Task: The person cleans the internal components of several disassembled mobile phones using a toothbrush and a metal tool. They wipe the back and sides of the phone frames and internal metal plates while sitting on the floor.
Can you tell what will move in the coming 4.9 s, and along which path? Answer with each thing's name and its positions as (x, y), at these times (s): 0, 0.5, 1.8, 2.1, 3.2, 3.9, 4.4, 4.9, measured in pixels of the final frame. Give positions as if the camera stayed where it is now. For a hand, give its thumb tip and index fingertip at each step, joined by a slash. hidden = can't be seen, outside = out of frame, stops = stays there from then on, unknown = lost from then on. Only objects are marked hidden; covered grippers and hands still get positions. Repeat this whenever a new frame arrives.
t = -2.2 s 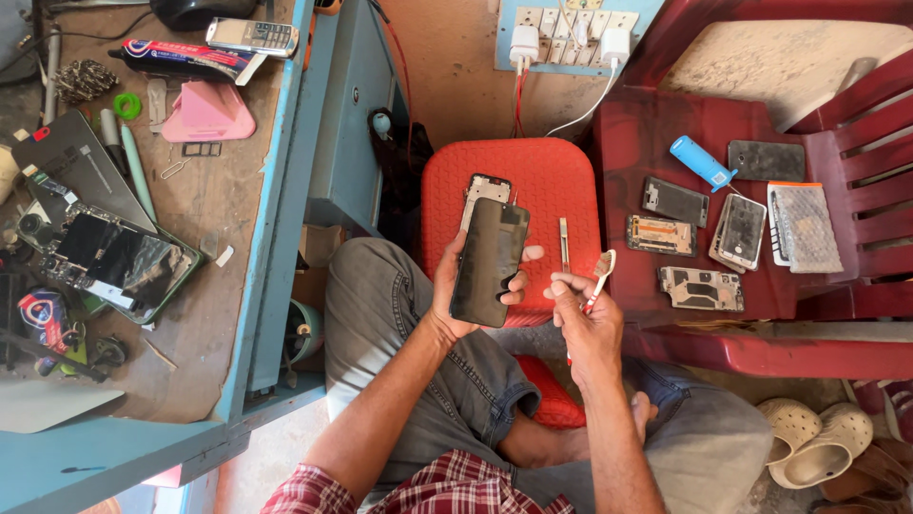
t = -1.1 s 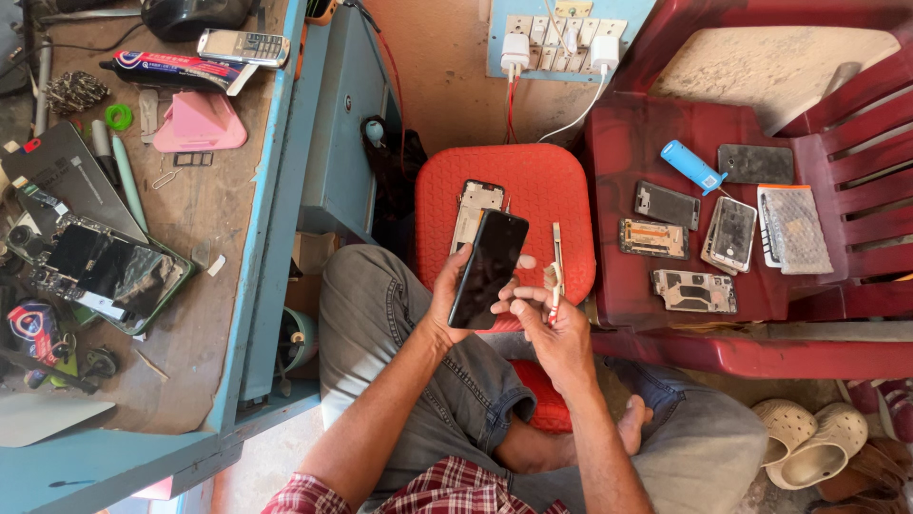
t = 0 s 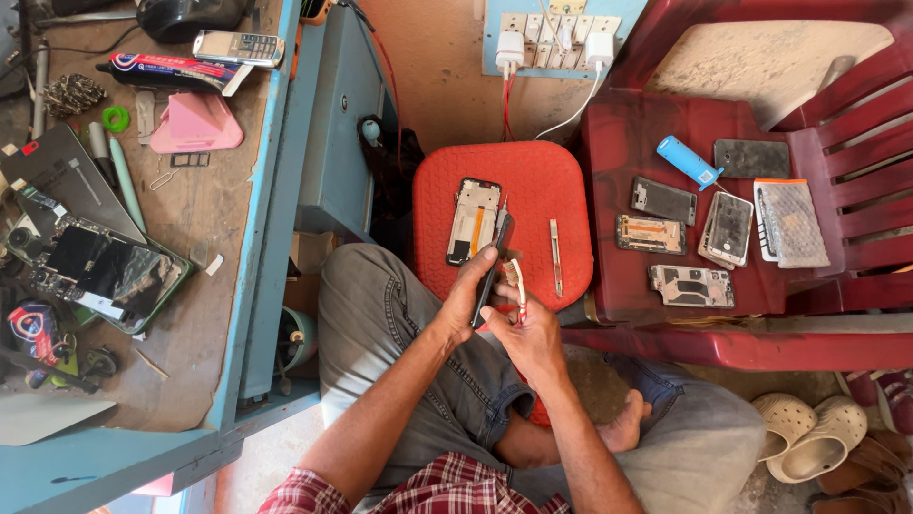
red and white toothbrush: (522, 303) (522, 302) (535, 299) (560, 299) (567, 304) (583, 298) (581, 298) (576, 298)
silver and black phone midframe: (489, 271) (496, 274) (501, 272) (509, 270) (518, 273) (537, 267) stops
black flex ribbon cable: hidden hidden hidden (523, 273) hidden (557, 268) stops
left hand: (490, 248)/(517, 258) (505, 260)/(506, 238) (517, 270)/(488, 233) (480, 249)/(493, 225) (496, 258)/(496, 256) (511, 287)/(512, 283) (510, 283)/(514, 261) (516, 292)/(518, 261)
right hand: (486, 311)/(494, 286) (493, 314)/(501, 285) (508, 314)/(506, 296) (528, 309)/(531, 278) (533, 300)/(536, 283) (550, 294)/(551, 278) stops

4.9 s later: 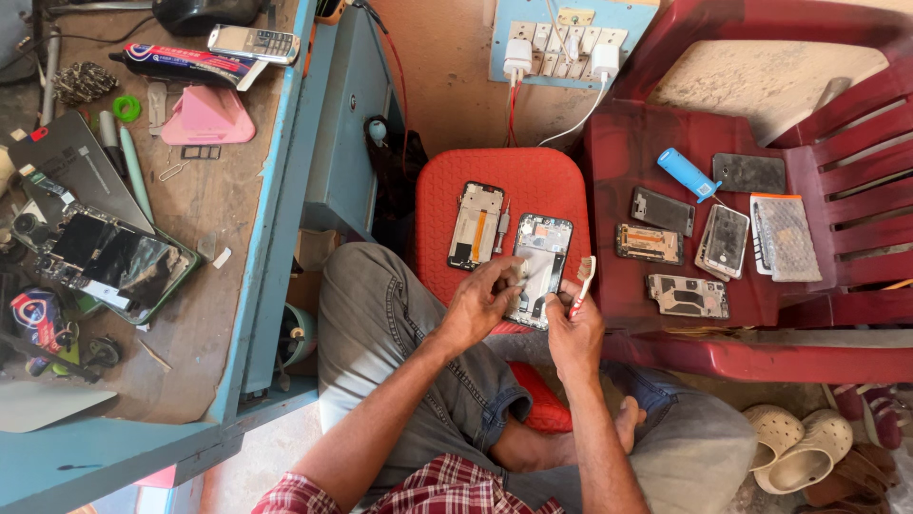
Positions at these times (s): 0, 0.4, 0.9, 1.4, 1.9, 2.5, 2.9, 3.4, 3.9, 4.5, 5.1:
red and white toothbrush: (578, 301) (576, 302) (576, 301) (575, 302) (571, 300) (569, 301) (568, 301) (581, 299) (544, 302) (534, 316) (534, 317)
phone screen panel with metallic back: hidden hidden hidden hidden hidden hidden hidden hidden (500, 253) (507, 271) (508, 270)
silver and black phone midframe: (536, 271) (535, 272) (539, 269) (540, 268) (536, 269) (535, 270) (534, 269) (547, 264) (494, 257) (502, 271) (503, 271)
left hand: (520, 293)/(522, 263) (519, 293)/(521, 266) (521, 292)/(521, 268) (518, 290)/(517, 283) (514, 287)/(506, 285) (513, 288)/(504, 286) (513, 289)/(503, 287) (522, 297)/(513, 253) (512, 276)/(514, 255) (515, 284)/(505, 249) (517, 282)/(506, 252)
right hand: (549, 299)/(552, 284) (548, 298)/(552, 283) (549, 298)/(552, 284) (550, 297)/(555, 284) (548, 299)/(555, 284) (546, 298)/(557, 282) (546, 298)/(557, 284) (555, 293)/(565, 279) (497, 305)/(514, 287) (503, 315)/(502, 304) (505, 318)/(506, 296)

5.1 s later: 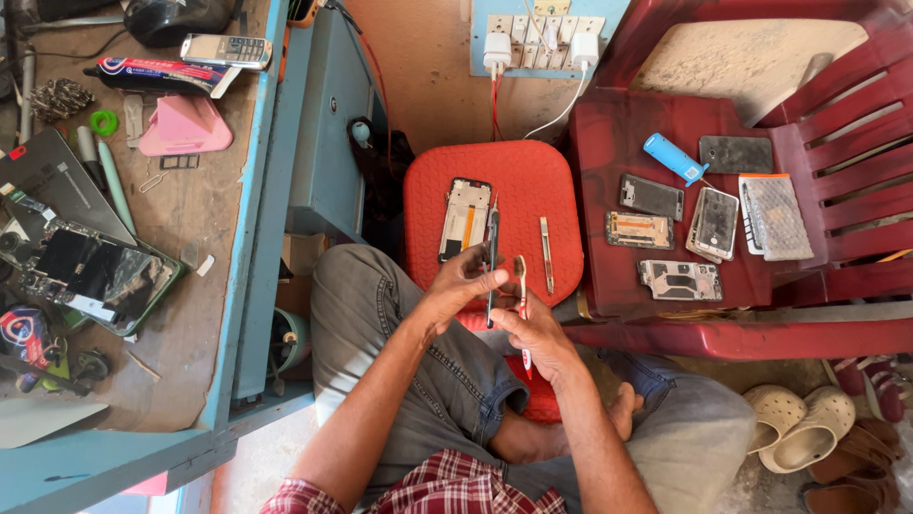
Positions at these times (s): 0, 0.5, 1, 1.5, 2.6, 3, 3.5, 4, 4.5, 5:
red and white toothbrush: (524, 311) (522, 316) (527, 312) (544, 300) (576, 300) (610, 302) (621, 303) (620, 300) (591, 295) (589, 296)
phone screen panel with metallic back: (495, 266) (505, 268) (510, 269) (512, 262) (529, 269) (569, 253) (582, 250) (581, 247) (549, 246) (546, 248)
silver and black phone midframe: (491, 267) (495, 272) (498, 273) (492, 269) (448, 238) (497, 265) (518, 252) (506, 250) stops
left hand: (504, 277)/(493, 249) (510, 287)/(487, 245) (508, 282)/(492, 245) (507, 279)/(479, 233) (462, 236)/(430, 214) (517, 280)/(469, 235) (533, 276)/(502, 226) (534, 263)/(538, 253) (528, 279)/(529, 276) (524, 282)/(529, 276)
right hand: (495, 313)/(496, 292) (499, 312)/(493, 305) (505, 308)/(499, 297) (518, 300)/(519, 292) (547, 300)/(547, 293) (584, 289)/(582, 280) (593, 289)/(593, 278) (589, 286)/(592, 276) (559, 286)/(560, 275) (557, 286)/(559, 276)

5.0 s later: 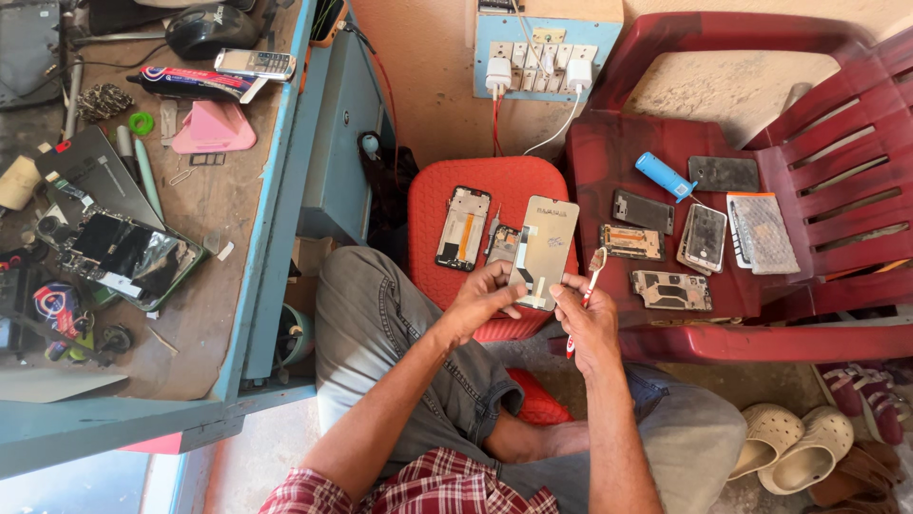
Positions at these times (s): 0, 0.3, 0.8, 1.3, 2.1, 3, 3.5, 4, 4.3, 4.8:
red and white toothbrush: (585, 300) (583, 301) (569, 304) (565, 309) (569, 303) (568, 301) (572, 303) (586, 297) stops
phone screen panel with metallic back: (544, 253) (541, 254) (523, 263) (511, 275) (513, 271) (508, 267) (512, 264) (536, 240) stops
left hand: (523, 285)/(527, 280) (526, 292)/(526, 280) (508, 268)/(510, 265) (491, 255)/(495, 249) (479, 258)/(479, 251) (478, 275)/(481, 255) (475, 283)/(472, 258) (488, 328)/(492, 322) (485, 330)/(489, 327) (480, 330)/(485, 329)
right hand: (554, 290)/(556, 281) (552, 291)/(551, 281) (539, 301)/(537, 291) (534, 307)/(533, 297) (537, 303)/(537, 294) (538, 300)/(539, 288) (542, 297)/(543, 286) (554, 286)/(556, 273) stops

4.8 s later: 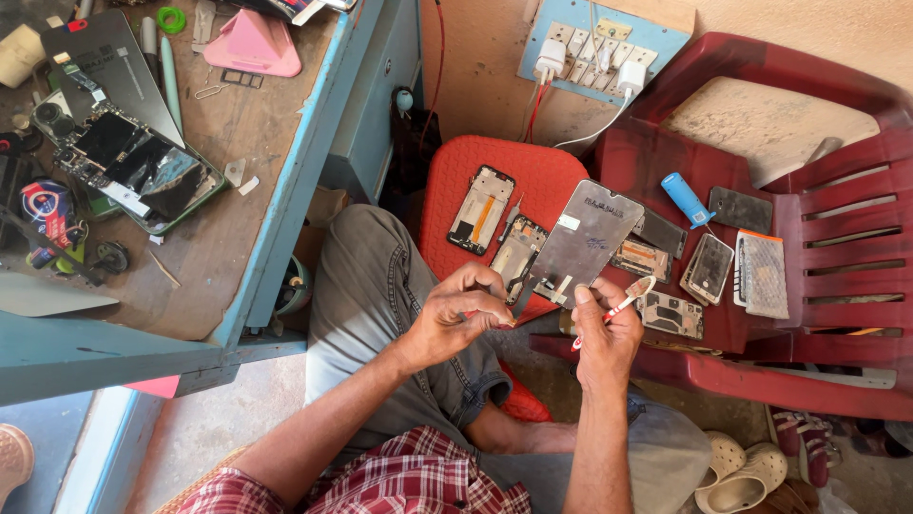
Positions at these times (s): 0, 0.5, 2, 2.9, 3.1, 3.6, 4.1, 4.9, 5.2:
red and white toothbrush: (612, 313) (608, 314) (562, 306) outside outside (618, 143) (553, 288) (587, 296) (588, 298)
phone screen panel with metallic back: (585, 244) (569, 253) (514, 239) outside outside outside stops
silver and black phone midframe: (516, 256) (516, 256) (516, 256) (516, 256) (516, 256) (519, 244) (529, 251) (554, 227) (554, 227)
left hand: (498, 320)/(506, 321) (505, 319)/(511, 319) (484, 232)/(495, 240) (492, 243)/(494, 255) (494, 247)/(496, 258) (493, 262)/(490, 256) (505, 267)/(499, 263) (510, 255)/(522, 250) (508, 259)/(521, 249)
right hand: (580, 294)/(586, 281) (576, 297)/(582, 280) (532, 293)/(526, 288) outside outside (577, 131)/(573, 123) (528, 292)/(535, 287) (556, 281)/(557, 274) (557, 283)/(558, 277)

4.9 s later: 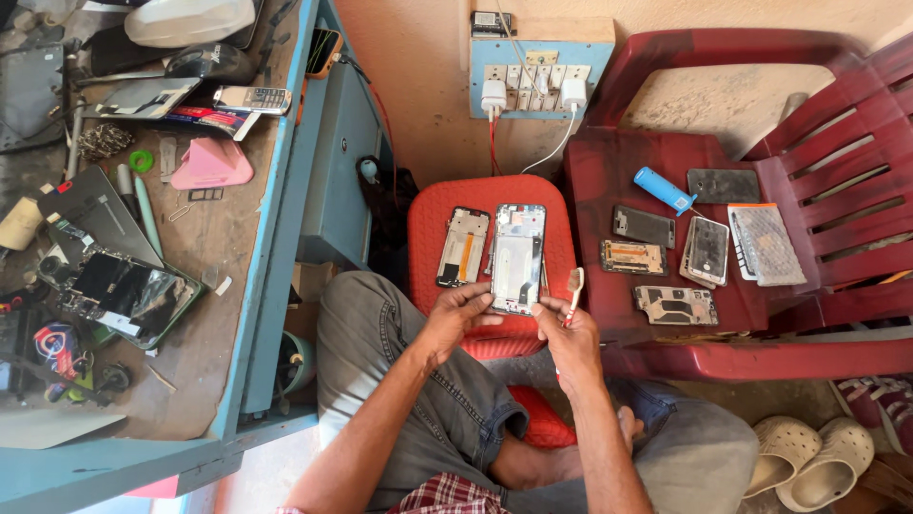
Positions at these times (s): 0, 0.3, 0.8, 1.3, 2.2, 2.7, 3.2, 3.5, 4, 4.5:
red and white toothbrush: (569, 314) (571, 315) (541, 336) (542, 343) (569, 328) (569, 308) (569, 287) (570, 294) stops
silver and black phone midframe: (518, 258) (519, 259) (476, 280) (477, 283) (458, 281) (470, 279) (477, 265) (516, 294) stops
black flex ribbon cable: (536, 258) (539, 258) hidden hidden hidden hidden hidden hidden (501, 289) (484, 292)
left hand: (487, 295)/(499, 287) (487, 299)/(498, 286) (439, 267)/(474, 264) (434, 273)/(463, 266) (429, 290)/(441, 269) (439, 285)/(454, 265) (472, 301)/(479, 268) (488, 341)/(520, 306) (496, 311)/(494, 289) (479, 290)/(480, 290)
right hand: (534, 308)/(536, 301) (537, 310)/(539, 302) (524, 319)/(527, 305) (535, 322)/(531, 302) (560, 328)/(569, 300) (522, 295)/(518, 280) (554, 281)/(545, 281) (547, 285)/(545, 291) (546, 287)/(545, 289) (544, 291)/(542, 291)

